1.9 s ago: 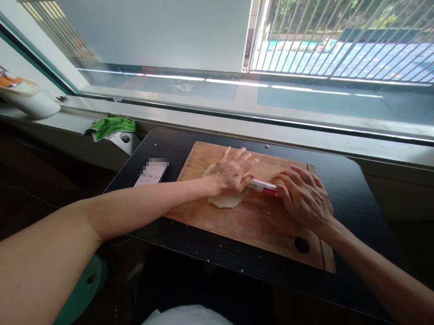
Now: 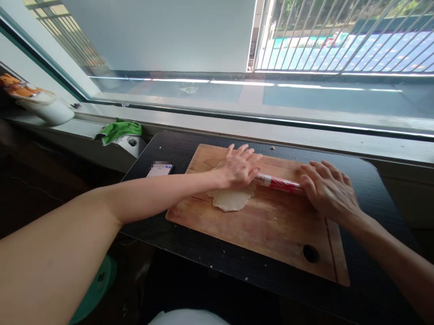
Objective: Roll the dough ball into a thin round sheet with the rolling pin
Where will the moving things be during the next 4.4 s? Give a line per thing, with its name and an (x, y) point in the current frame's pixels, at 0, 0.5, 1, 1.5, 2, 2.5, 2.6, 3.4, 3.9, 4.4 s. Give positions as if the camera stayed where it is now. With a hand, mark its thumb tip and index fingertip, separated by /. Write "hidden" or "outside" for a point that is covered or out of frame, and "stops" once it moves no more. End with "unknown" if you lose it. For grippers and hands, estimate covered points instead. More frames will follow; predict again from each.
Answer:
wooden rolling pin: (283, 185) (276, 178) (304, 178) (306, 179) (304, 180) (282, 196) (281, 195) (280, 188) (280, 188) (279, 194)
left hand: (256, 168)/(259, 156) (217, 147)/(217, 152) (219, 180)/(223, 176) (224, 186)/(229, 182) (230, 197)/(229, 199) (260, 164)/(259, 158) (267, 180)/(263, 167) (264, 161)/(260, 146) (263, 158)/(257, 145) (261, 167)/(259, 155)
right hand: (301, 176)/(298, 167) (287, 163)/(284, 169) (317, 170)/(316, 175) (324, 172)/(316, 178) (323, 171)/(315, 180) (297, 174)/(295, 172) (299, 178)/(299, 172) (295, 166)/(303, 155) (291, 168)/(297, 156) (292, 176)/(293, 163)

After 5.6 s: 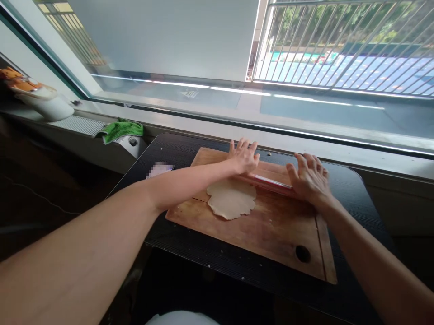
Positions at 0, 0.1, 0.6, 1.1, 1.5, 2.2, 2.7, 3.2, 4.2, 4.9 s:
wooden rolling pin: (277, 187) (275, 188) (279, 194) (275, 172) (296, 179) (295, 180) (289, 196) (283, 210) (287, 195) (287, 197)
flattened pale dough: (231, 198) (231, 198) (231, 198) (231, 198) (233, 197) (235, 183) (236, 190) stops
left hand: (258, 155)/(256, 144) (258, 155)/(256, 144) (257, 167)/(259, 154) (239, 142)/(239, 140) (219, 184)/(214, 182) (229, 201)/(231, 198) (236, 197)/(234, 198) (265, 177)/(267, 162) (267, 167)/(267, 152) (227, 150)/(227, 156)
right hand: (289, 165)/(293, 156) (287, 167)/(292, 158) (280, 178)/(281, 167) (282, 156)/(283, 154) (305, 172)/(304, 177) (305, 175)/(305, 179) (298, 188)/(296, 189) (300, 191)/(301, 179) (297, 179)/(299, 168) (306, 180)/(302, 176)

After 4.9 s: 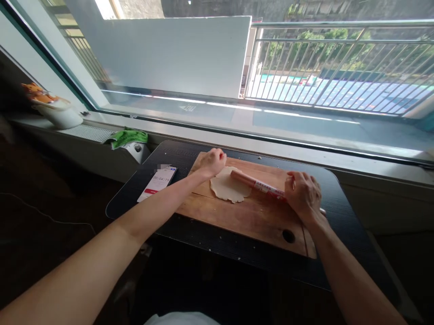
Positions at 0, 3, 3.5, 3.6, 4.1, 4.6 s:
wooden rolling pin: (275, 192) hidden hidden hidden (285, 188) (267, 184)
flattened pale dough: (231, 185) (236, 195) stops
left hand: (224, 154)/(224, 158) (232, 179)/(228, 181) (238, 179)/(240, 181) (239, 180)/(241, 181) (233, 147)/(236, 149) (246, 161)/(244, 153)

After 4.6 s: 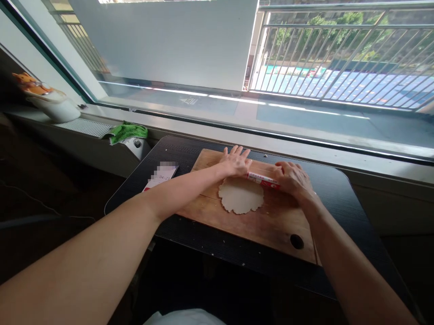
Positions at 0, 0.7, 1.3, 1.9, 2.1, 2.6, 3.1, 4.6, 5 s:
wooden rolling pin: (273, 183) (271, 193) (269, 179) (268, 182) (271, 182) (268, 178) (268, 178) (280, 184) (271, 187)
flattened pale dough: (241, 194) (241, 194) (241, 194) (241, 194) (241, 194) (241, 194) (241, 194) (222, 185) (213, 183)
left hand: (250, 159)/(248, 150) (250, 173)/(253, 165) (247, 160)/(248, 151) (247, 164)/(248, 154) (249, 166)/(251, 155) (246, 159)/(247, 149) (224, 169)/(218, 175) (213, 174)/(214, 176) (216, 199)/(222, 191)
right hand: (277, 166)/(275, 164) (270, 176)/(268, 168) (269, 164)/(271, 157) (268, 167)/(269, 161) (268, 169)/(267, 161) (269, 164)/(269, 156) (282, 169)/(278, 169) (298, 175)/(294, 182) (239, 162)/(240, 156)

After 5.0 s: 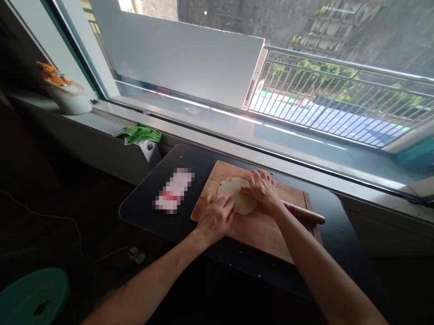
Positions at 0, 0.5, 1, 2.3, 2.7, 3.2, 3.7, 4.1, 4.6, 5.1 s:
wooden rolling pin: (281, 204) (279, 207) (279, 194) (279, 193) (295, 209) (276, 195) (275, 197) (274, 197) (275, 189) (273, 185)
flattened pale dough: (237, 195) (230, 193) (236, 192) (240, 193) (242, 196) (240, 190) (232, 189) (232, 187) (236, 186) (238, 186)
left hand: (232, 210)/(237, 203) (235, 211)/(238, 206) (234, 211)/(238, 206) (229, 184)/(226, 182) (231, 183)/(236, 180) (232, 205)/(232, 202) (235, 208)/(235, 201) stops
right hand: (253, 177)/(252, 172) (245, 178)/(244, 171) (246, 175)/(248, 166) (262, 161)/(259, 164) (276, 188)/(275, 199) (254, 175)/(253, 179) (237, 174)/(237, 167) (237, 173)/(235, 166) (237, 169)/(237, 160) (241, 163)/(243, 154)

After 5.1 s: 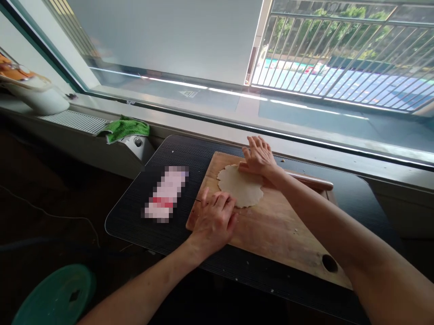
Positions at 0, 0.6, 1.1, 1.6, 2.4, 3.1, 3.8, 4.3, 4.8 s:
wooden rolling pin: (285, 177) (286, 178) (327, 204) (321, 210) (308, 224) (301, 203) (301, 204) (297, 193) (296, 198)
flattened pale dough: (241, 186) (242, 184) (250, 187) (247, 210) (246, 211) (250, 210) stops
left hand: (236, 213)/(239, 202) (226, 177)/(217, 176) (237, 178)/(238, 174) (231, 184)/(233, 177) (233, 208)/(234, 210) stops
right hand: (244, 153)/(246, 142) (264, 152)/(260, 159) (319, 180)/(311, 186) unknown

